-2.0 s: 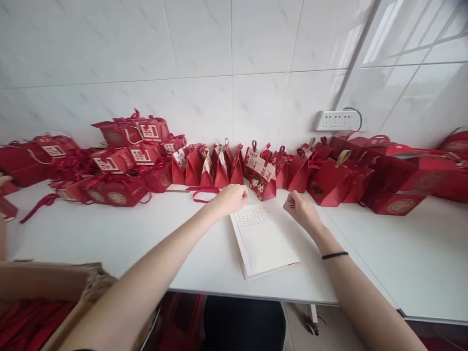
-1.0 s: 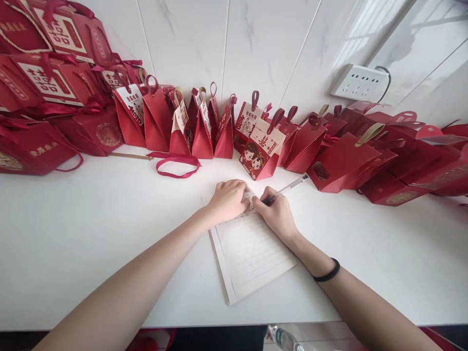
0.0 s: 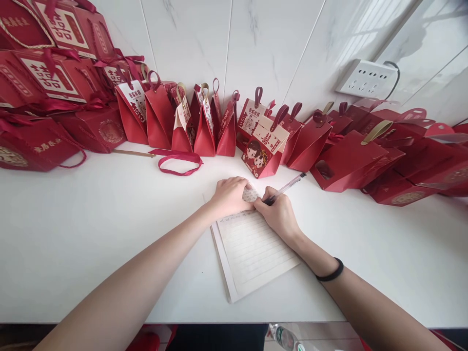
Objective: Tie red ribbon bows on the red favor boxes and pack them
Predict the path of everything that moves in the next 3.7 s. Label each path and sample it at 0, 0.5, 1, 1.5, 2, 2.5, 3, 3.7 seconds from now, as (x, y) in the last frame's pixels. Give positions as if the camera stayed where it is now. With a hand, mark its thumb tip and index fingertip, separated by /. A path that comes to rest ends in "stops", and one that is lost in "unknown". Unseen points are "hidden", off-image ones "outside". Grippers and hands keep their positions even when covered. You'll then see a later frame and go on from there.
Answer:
black and clear pen: (285, 187) (297, 181) hidden (314, 207) (304, 199) stops
red favor box with ribbon bow: (31, 143) (31, 143) (31, 143) (22, 151) (24, 149) (54, 152) (121, 151) (257, 172)
left hand: (253, 204)/(252, 191) (257, 206)/(251, 192) (192, 154)/(195, 153) (59, 154)/(1, 161) (36, 146)/outside (45, 142)/outside (128, 156)/(55, 159) (258, 201)/(242, 162)
right hand: (257, 201)/(267, 206) (266, 192)/(278, 198) (277, 180)/(275, 190) (293, 186)/(284, 177) (288, 186)/(280, 179) (287, 185)/(278, 178) (293, 181)/(285, 177) (267, 194)/(288, 158)

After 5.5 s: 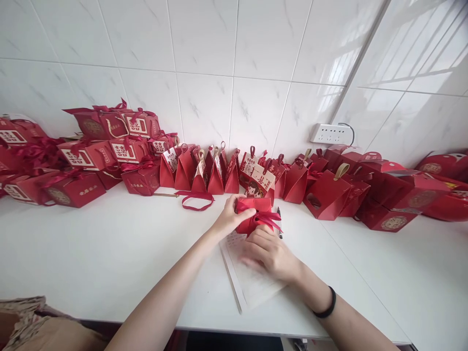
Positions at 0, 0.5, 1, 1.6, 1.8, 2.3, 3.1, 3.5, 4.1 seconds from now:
left hand: (254, 210)/(247, 198) (258, 216)/(246, 199) (258, 215)/(248, 199) (258, 213)/(247, 199) (258, 213)/(248, 199) (252, 206)/(248, 203) (243, 203)/(238, 215) (241, 205)/(237, 216) (245, 209)/(239, 218)
right hand: (245, 259)/(238, 248) (270, 221)/(276, 239) (264, 238)/(268, 254) (268, 248)/(273, 264) (273, 230)/(277, 252) (270, 208)/(281, 228) (272, 207)/(275, 221) (273, 207)/(274, 219) (258, 232)/(275, 193)

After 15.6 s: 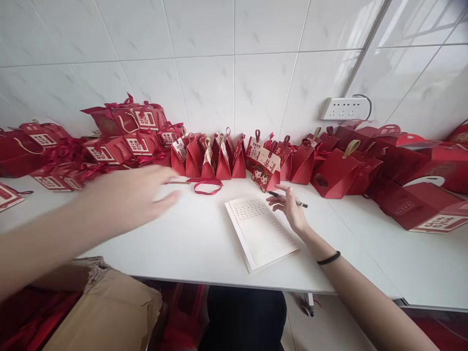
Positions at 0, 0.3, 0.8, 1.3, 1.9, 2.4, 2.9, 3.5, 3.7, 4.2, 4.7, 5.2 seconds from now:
black and clear pen: (288, 199) (300, 191) (278, 188) (271, 193) (273, 191) (274, 191) (278, 200) (254, 202) stops
red favor box with ribbon bow and cord handles: (157, 170) (157, 170) (157, 170) (157, 170) (157, 170) (157, 170) (157, 170) (157, 170) (157, 170) (151, 166) (203, 154) (237, 183)
right hand: (289, 185)/(275, 192) (272, 193)/(277, 198) (269, 202)/(277, 208) (269, 208)/(276, 211) (271, 206)/(278, 210) (271, 206)/(279, 209) (280, 196)/(277, 196) (256, 187)/(254, 189) (223, 191)/(220, 195) (252, 197)/(249, 198) (247, 197)/(247, 189) (277, 174)/(264, 183)

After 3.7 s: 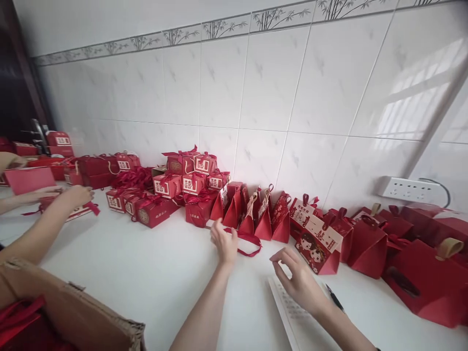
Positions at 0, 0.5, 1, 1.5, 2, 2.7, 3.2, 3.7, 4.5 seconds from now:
red favor box with ribbon bow and cord handles: (199, 210) (198, 205) (257, 210) (290, 253) (295, 302) (300, 307) (297, 305) (300, 303) (299, 307)
left hand: (233, 230)/(226, 221) (206, 211)/(181, 209) (270, 222)/(237, 207) (287, 268)/(284, 233) (275, 269)/(291, 257) (300, 279)/(306, 285) (306, 275)/(304, 282) (306, 291)/(306, 292) (305, 290)/(304, 289)
right hand: (280, 262)/(274, 266) (317, 282)/(312, 283) (312, 282)/(307, 267) (356, 263)/(329, 264) (319, 274)/(315, 284) (339, 319)/outside (299, 330)/(297, 306) (303, 326)/(288, 321) (332, 313)/(328, 314)

